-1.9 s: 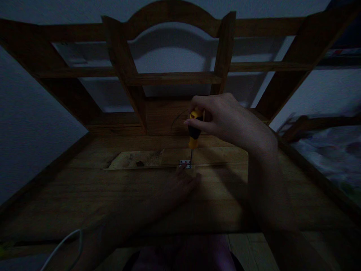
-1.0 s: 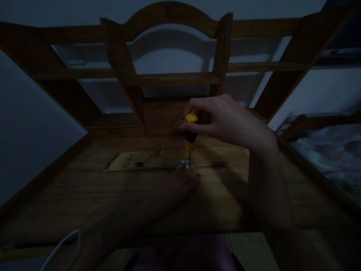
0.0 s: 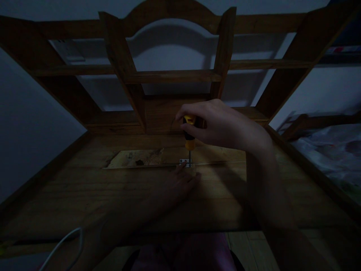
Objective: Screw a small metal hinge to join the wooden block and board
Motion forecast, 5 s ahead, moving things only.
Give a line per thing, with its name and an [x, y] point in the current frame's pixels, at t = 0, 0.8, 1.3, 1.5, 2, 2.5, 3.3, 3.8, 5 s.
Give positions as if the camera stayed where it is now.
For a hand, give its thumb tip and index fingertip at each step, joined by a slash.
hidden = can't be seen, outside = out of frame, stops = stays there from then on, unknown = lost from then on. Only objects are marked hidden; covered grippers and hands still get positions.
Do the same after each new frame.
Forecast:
right hand: [184, 126]/[178, 124] [184, 124]/[184, 120] [181, 128]/[182, 117] [182, 128]/[179, 119] [186, 131]/[176, 127] [185, 124]/[183, 119] [185, 119]/[182, 118] [183, 120]/[181, 119] [184, 123]/[178, 121]

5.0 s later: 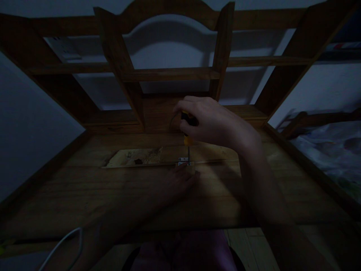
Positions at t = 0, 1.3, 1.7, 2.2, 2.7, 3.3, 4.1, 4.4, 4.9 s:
right hand: [182, 121]/[176, 119] [185, 123]/[181, 122] [183, 127]/[178, 122] [178, 128]/[175, 122] [178, 124]/[179, 115] [178, 123]/[178, 121] [178, 125]/[178, 121] [181, 125]/[178, 119] [180, 121]/[180, 120]

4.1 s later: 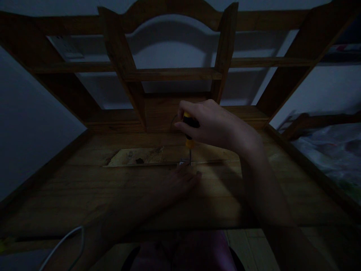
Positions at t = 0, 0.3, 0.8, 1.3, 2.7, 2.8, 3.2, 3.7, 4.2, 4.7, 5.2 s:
right hand: [181, 125]/[180, 121] [183, 125]/[181, 120] [182, 121]/[182, 120] [186, 123]/[188, 121] [184, 128]/[181, 123] [184, 126]/[182, 124] [186, 124]/[184, 118] [184, 127]/[182, 121] [183, 127]/[182, 121] [187, 126]/[186, 119] [185, 127]/[186, 121]

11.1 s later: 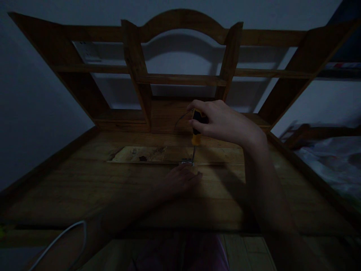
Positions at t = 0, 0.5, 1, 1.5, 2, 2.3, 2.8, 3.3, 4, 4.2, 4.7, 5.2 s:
right hand: [192, 122]/[188, 117] [193, 124]/[185, 113] [192, 123]/[182, 113] [194, 124]/[182, 111] [190, 123]/[183, 109] [188, 124]/[182, 110] [194, 123]/[184, 108] [189, 126]/[188, 122] [190, 125]/[186, 120] [188, 126]/[186, 122] [186, 124]/[185, 120] [184, 121]/[183, 117]

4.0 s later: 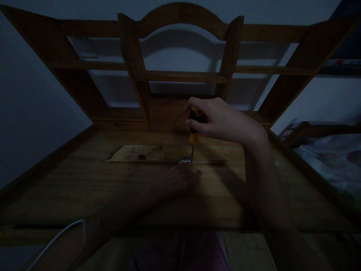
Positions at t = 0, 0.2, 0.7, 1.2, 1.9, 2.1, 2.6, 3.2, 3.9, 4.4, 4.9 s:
yellow and black screwdriver: [194, 132] [194, 133] [194, 133] [192, 131] [196, 131] [196, 131] [194, 131] [191, 131] [195, 133] [195, 132] [198, 121]
right hand: [190, 123]/[185, 117] [187, 123]/[185, 119] [185, 122]/[184, 117] [183, 119]/[182, 115] [187, 119]/[190, 117] [191, 121]/[191, 115] [188, 119]/[188, 117] [182, 120]/[184, 121] [186, 121]/[188, 123] [185, 119]/[187, 122] [193, 102]/[193, 106]

